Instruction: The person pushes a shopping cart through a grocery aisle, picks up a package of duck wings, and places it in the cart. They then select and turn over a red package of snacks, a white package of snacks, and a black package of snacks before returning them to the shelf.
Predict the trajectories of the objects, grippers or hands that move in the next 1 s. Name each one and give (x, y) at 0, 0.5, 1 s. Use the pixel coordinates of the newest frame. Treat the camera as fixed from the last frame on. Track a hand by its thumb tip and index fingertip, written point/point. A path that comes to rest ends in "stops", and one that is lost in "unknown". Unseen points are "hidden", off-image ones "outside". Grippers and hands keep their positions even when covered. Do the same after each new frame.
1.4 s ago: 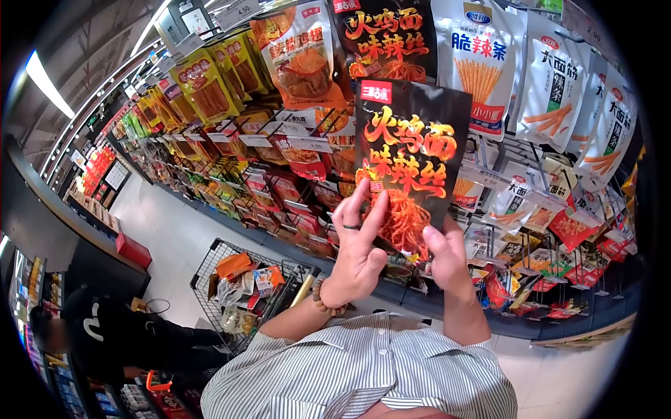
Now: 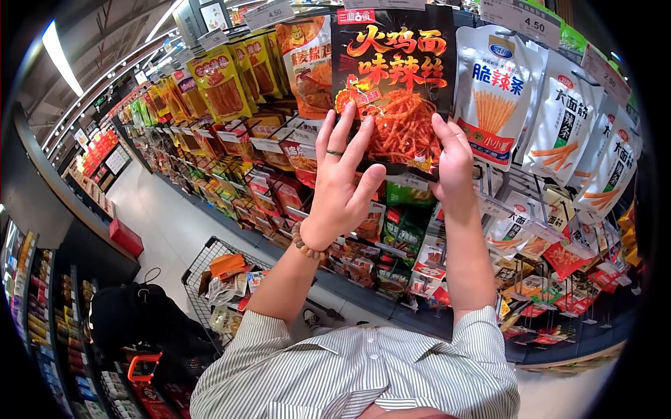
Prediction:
black snack package: (393, 92) (404, 86) (407, 77)
left hand: (383, 167)/(371, 121) (389, 145)/(378, 113) (347, 214)/(337, 191)
right hand: (438, 116)/(415, 110) (439, 108)/(425, 101) (440, 118)/(460, 97)

